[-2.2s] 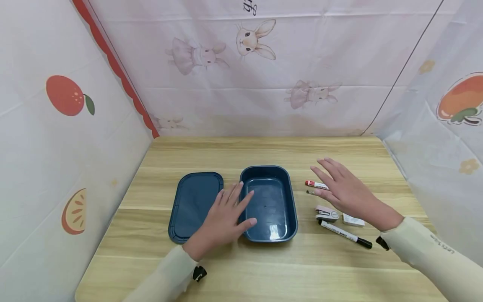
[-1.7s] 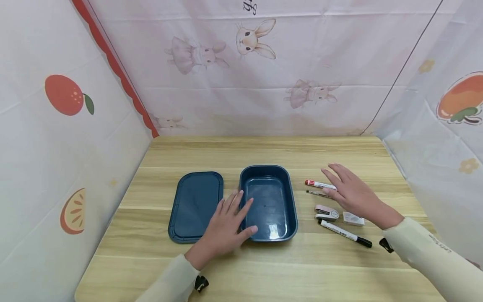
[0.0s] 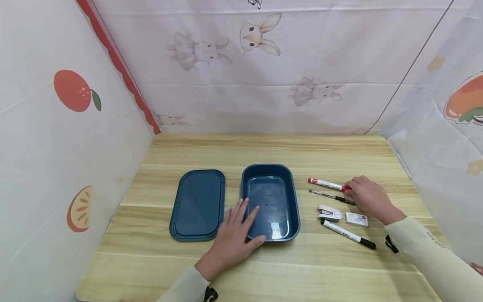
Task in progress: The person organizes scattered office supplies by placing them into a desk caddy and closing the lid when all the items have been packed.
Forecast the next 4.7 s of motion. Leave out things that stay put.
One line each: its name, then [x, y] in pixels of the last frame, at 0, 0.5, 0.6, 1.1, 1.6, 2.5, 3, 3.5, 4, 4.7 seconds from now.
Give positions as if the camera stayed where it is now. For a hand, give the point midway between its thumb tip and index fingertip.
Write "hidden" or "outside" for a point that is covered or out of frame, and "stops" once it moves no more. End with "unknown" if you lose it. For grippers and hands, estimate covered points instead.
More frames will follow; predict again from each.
red-capped white marker: [329, 185] [320, 176] [314, 175] [292, 173] [271, 178] [266, 181] stops
right hand: [341, 192] [334, 183] [329, 182] [306, 177] [284, 177] [277, 178] [276, 181] [279, 180] [297, 182] [323, 197]

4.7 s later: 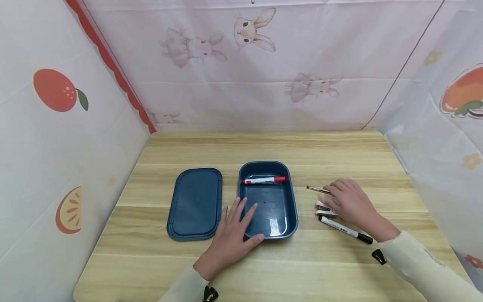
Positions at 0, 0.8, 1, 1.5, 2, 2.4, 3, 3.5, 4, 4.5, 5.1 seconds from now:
thin black pen: [320, 190] [331, 193] [331, 193] [331, 193] [327, 189] [323, 177] [313, 167] [284, 177] [269, 186] stops
right hand: [320, 194] [344, 197] [347, 199] [347, 200] [345, 191] [339, 180] [327, 168] [298, 175] [279, 182] [277, 185] [274, 185]

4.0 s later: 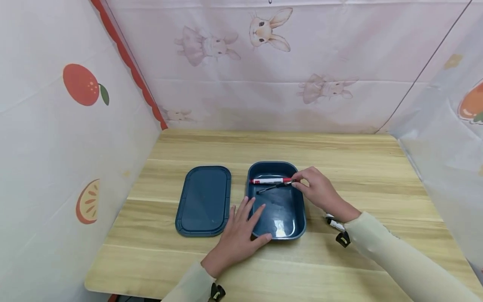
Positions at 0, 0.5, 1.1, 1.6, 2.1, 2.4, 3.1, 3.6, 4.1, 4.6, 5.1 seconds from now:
right hand: [288, 183] [286, 186] [283, 186] [281, 187] [282, 187] [286, 186] [302, 186] [314, 194] [326, 204] [343, 216] [358, 227]

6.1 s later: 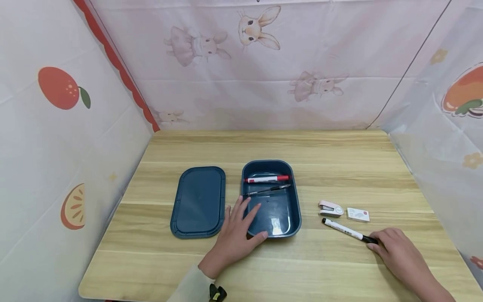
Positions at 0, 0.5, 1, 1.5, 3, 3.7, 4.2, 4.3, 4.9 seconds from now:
black-capped white marker: [350, 232] [353, 231] [349, 225] [338, 214] [298, 187] [276, 182] [269, 181] [268, 181] [266, 184]
right hand: [365, 241] [368, 239] [366, 233] [354, 221] [315, 191] [293, 182] [284, 179] [283, 178] [279, 179]

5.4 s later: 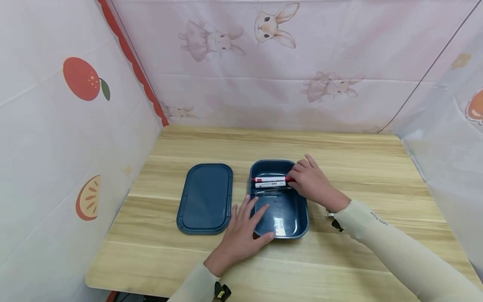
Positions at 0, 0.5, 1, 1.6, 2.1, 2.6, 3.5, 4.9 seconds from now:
small pink stapler: [331, 214] [331, 214] [331, 214] [331, 214] [331, 214] [331, 214] [341, 212] [332, 197]
right hand: [285, 181] [285, 180] [288, 179] [304, 184] [321, 190] [336, 200] [339, 215] [331, 200]

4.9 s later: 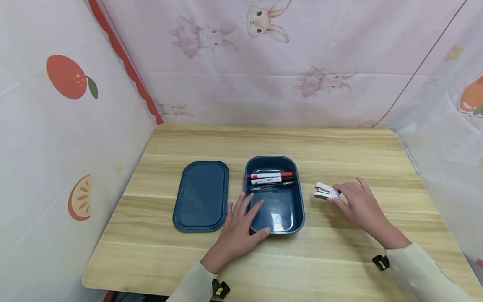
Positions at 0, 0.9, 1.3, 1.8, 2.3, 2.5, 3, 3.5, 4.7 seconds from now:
small pink stapler: [327, 192] [284, 184] [269, 190] [261, 197] stops
right hand: [327, 195] [284, 187] [269, 190] [261, 197] [258, 197] [257, 197] [264, 197] [292, 193] [358, 211]

